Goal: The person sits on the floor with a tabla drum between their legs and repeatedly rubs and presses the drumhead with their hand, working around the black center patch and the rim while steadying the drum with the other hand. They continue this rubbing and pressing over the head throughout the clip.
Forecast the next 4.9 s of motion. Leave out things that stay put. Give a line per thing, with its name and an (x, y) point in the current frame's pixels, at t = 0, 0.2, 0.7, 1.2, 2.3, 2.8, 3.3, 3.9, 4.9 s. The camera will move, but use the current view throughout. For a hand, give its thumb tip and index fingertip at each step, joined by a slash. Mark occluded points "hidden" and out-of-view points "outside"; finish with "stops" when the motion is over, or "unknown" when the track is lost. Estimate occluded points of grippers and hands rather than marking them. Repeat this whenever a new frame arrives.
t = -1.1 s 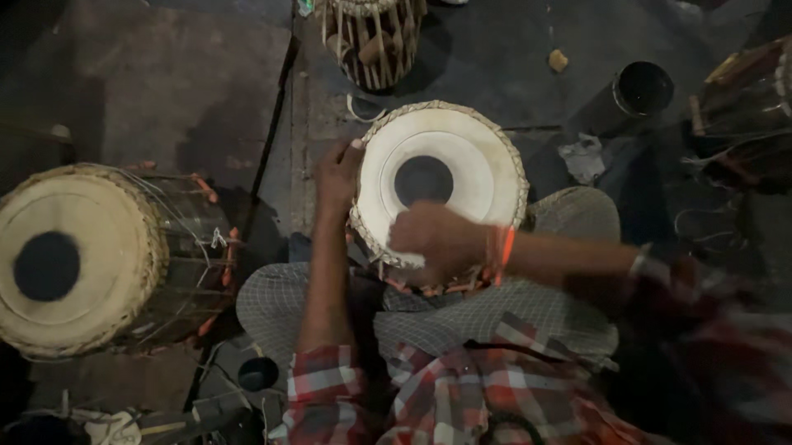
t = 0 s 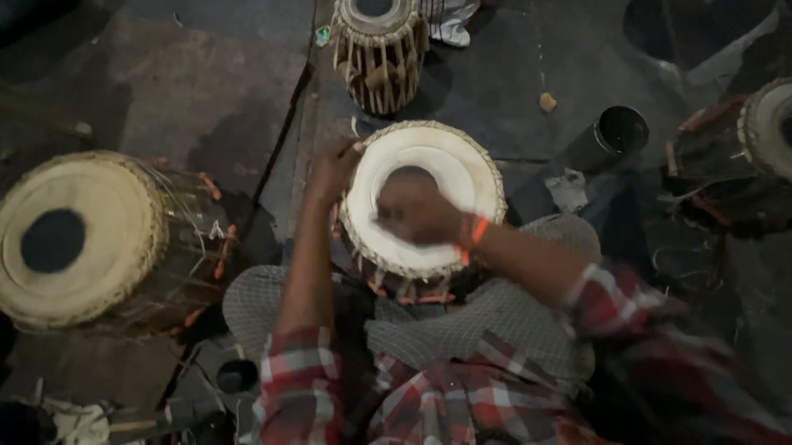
small white rubbing piece: (394, 162) (394, 144) (388, 196) (382, 252) hidden hidden hidden (402, 153) (407, 209)
left hand: (362, 146)/(365, 140) (368, 136)/(371, 132) (376, 136)/(373, 136) (375, 134)/(372, 139) (369, 140)/(375, 136) (345, 165)/(345, 165) (366, 147)/(373, 146) (364, 147)/(362, 140) (358, 147)/(364, 144)
right hand: (381, 220)/(398, 207) (391, 170)/(405, 164) (385, 218)/(395, 198) (376, 254)/(388, 230) (387, 235)/(407, 229) (385, 209)/(401, 201) (405, 197)/(414, 187) (394, 184)/(413, 176) (404, 207)/(418, 201)

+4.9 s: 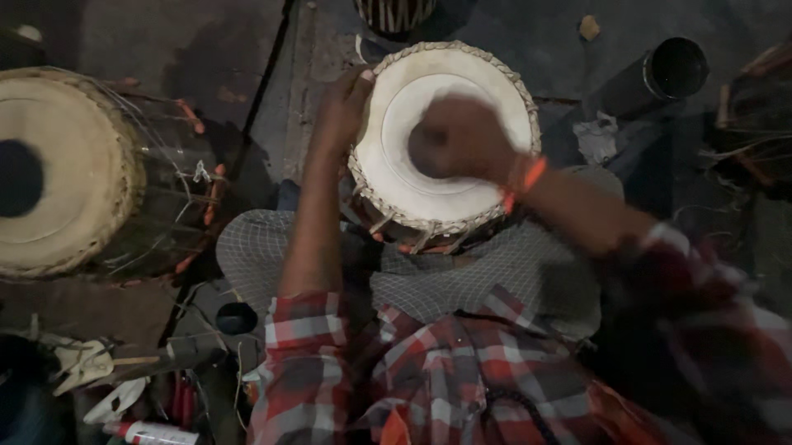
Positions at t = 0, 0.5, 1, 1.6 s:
small white rubbing piece: (422, 155) (423, 185) (416, 213) (431, 199)
right hand: (419, 151)/(435, 145) (415, 181)/(434, 169) (417, 224)/(429, 214) (402, 203)/(424, 191)

